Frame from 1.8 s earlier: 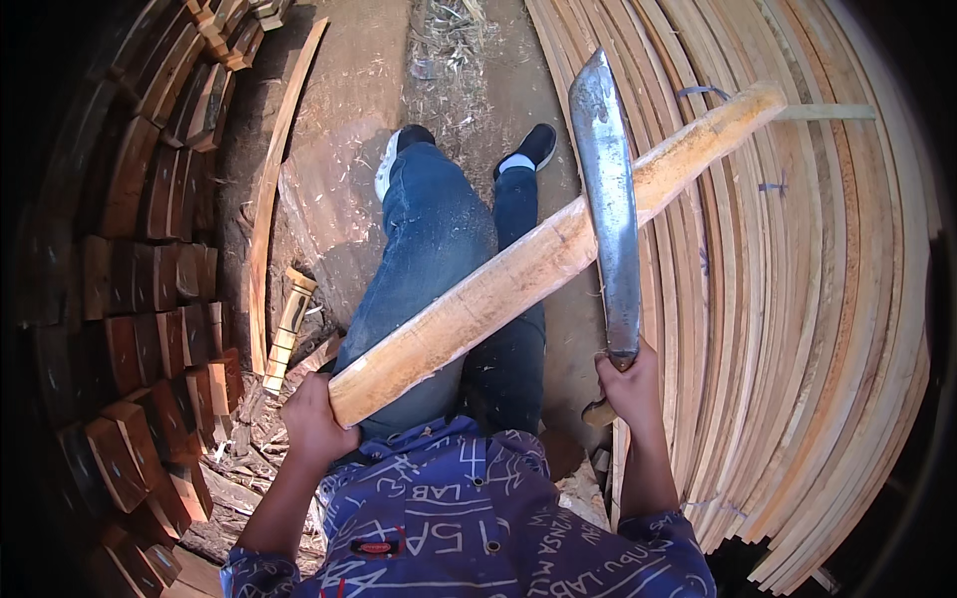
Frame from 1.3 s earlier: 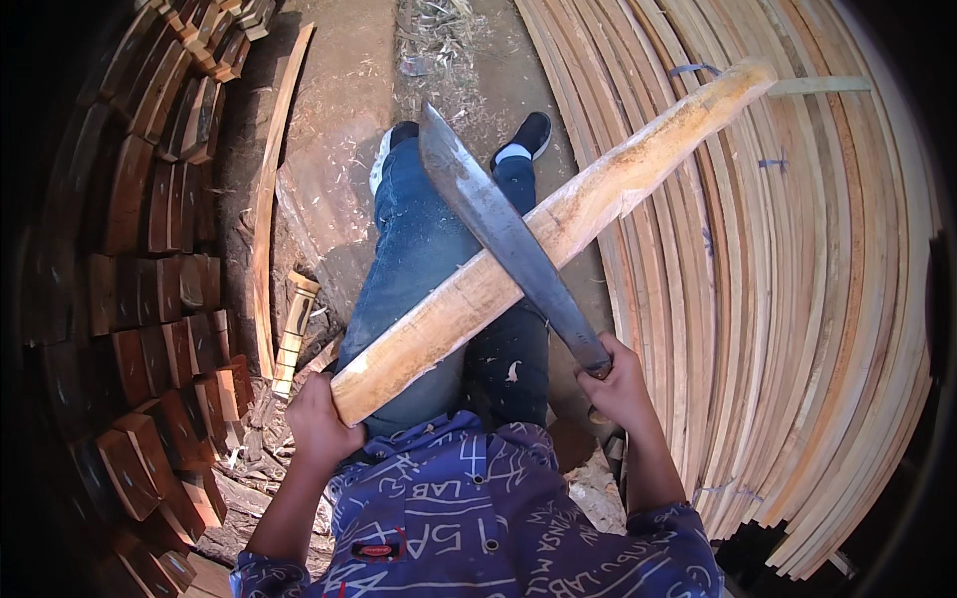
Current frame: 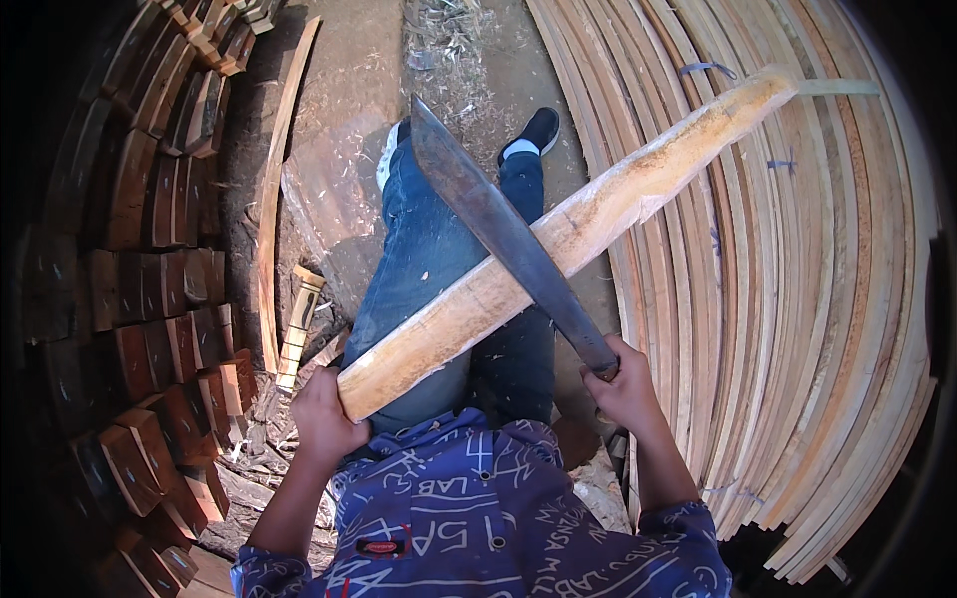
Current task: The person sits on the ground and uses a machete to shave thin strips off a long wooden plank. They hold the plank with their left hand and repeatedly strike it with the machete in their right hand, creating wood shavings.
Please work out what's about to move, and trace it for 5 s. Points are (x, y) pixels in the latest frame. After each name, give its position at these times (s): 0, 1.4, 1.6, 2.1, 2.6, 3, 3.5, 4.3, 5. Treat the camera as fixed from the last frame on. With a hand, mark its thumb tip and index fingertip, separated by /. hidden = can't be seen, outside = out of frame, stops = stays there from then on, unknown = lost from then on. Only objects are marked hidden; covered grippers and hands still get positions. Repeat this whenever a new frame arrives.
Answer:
steel machete with wooden handle: (523, 254) (559, 268) (555, 271) (566, 282) (597, 281) (589, 232) (434, 237) (455, 289) (512, 212)
long pale wooden plank: (565, 239) (509, 259) (508, 263) (516, 251) (488, 173) (501, 157) (538, 214) (553, 193) (581, 202)
left hand: (355, 405)/(340, 378) (347, 402)/(305, 384) (340, 405)/(299, 385) (338, 424)/(347, 412) (360, 408)/(358, 402) (383, 380)/(384, 370) (358, 392)/(357, 360) (371, 387)/(361, 350) (377, 387)/(357, 352)
right hand: (581, 365)/(588, 347) (508, 343)/(508, 321) (503, 348)/(506, 326) (521, 366)/(527, 348) (544, 361)/(550, 347) (547, 349)/(556, 329) (558, 319)/(569, 305) (562, 290)/(578, 285) (598, 300)/(610, 297)

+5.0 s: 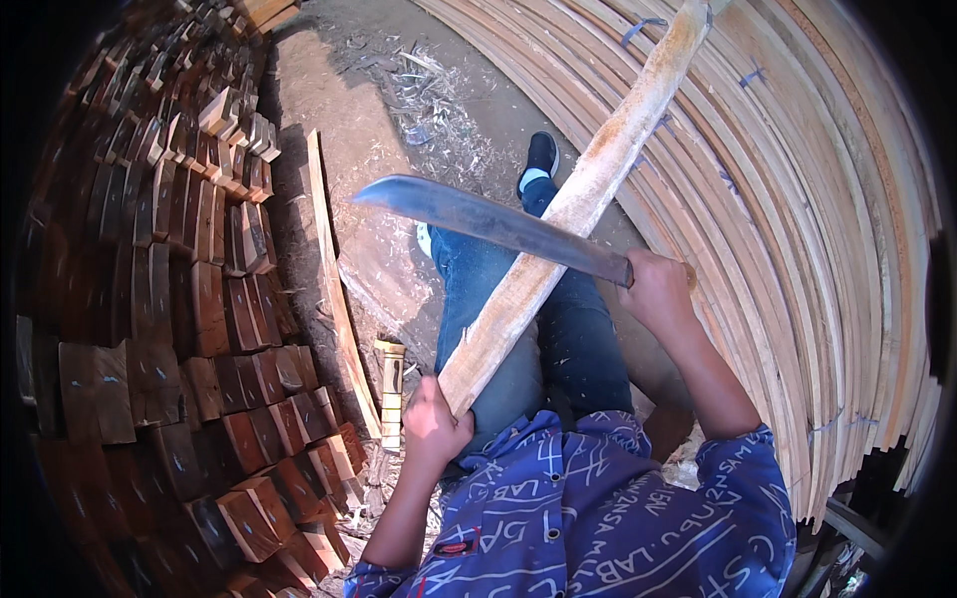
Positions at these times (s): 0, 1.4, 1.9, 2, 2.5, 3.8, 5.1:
steel machete with wooden handle: (523, 233) (630, 143) (529, 246) (541, 245) (621, 168) (470, 218) (480, 253)
long pale wooden plank: (580, 202) (563, 201) (563, 207) (565, 205) (574, 209) (531, 184) (549, 189)
left hand: (461, 412)/(437, 387) (446, 414)/(425, 386) (448, 413)/(429, 384) (449, 413)/(430, 385) (444, 412)/(426, 387) (427, 416)/(412, 390) (434, 413)/(430, 373)
right hand: (623, 278)/(632, 271) (699, 226)/(705, 220) (628, 254)/(632, 255) (643, 253)/(648, 252) (698, 247)/(703, 242) (563, 297)/(569, 288) (586, 284)/(593, 276)

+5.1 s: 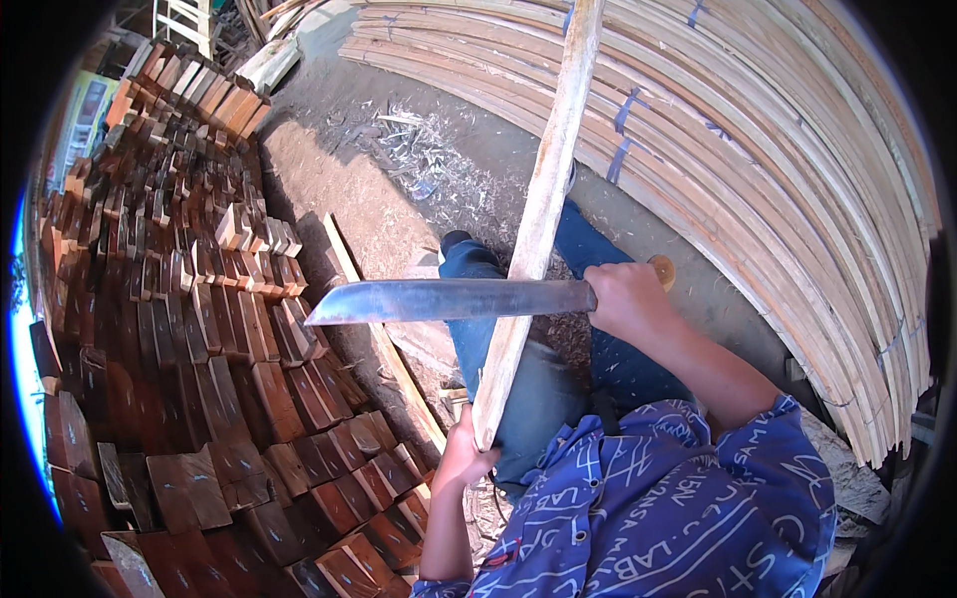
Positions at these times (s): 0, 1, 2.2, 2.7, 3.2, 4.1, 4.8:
steel machete with wooden handle: (490, 298) (503, 285) (528, 180) (577, 92) (493, 257) (597, 134) (564, 140)
long pale wooden plank: (541, 212) (532, 214) (538, 209) (532, 215) (513, 216) (550, 211) (520, 197)
left hand: (495, 447)/(484, 412) (483, 463)/(489, 410) (484, 459)/(493, 430) (485, 466)/(493, 435) (483, 473)/(490, 444) (489, 464)/(498, 420) (489, 456)/(494, 430)
right hand: (596, 294)/(600, 285) (603, 253)/(605, 249) (625, 233)/(628, 223) (652, 168)/(658, 164) (590, 226)/(591, 217) (680, 182)/(682, 177) (647, 176)/(648, 171)

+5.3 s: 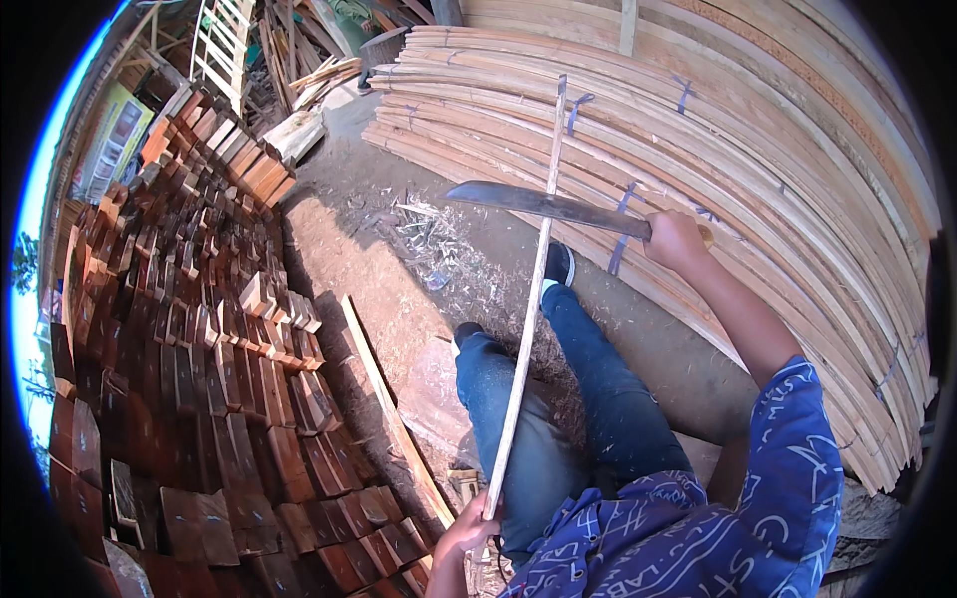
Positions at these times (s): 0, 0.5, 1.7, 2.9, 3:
steel machete with wooden handle: (580, 214) (583, 201) (576, 416) (540, 372) (539, 371)
long pale wooden plank: (535, 292) (536, 290) (530, 351) (574, 343) (577, 340)
left hand: (494, 532)/(502, 504) (492, 535)/(497, 491) (490, 552)/(515, 529) (507, 548)/(527, 524) (508, 548)/(525, 524)
right hand: (649, 241)/(654, 239) (656, 237)/(661, 233) (649, 441)/(656, 435) (604, 430)/(613, 422) (602, 430)/(610, 421)

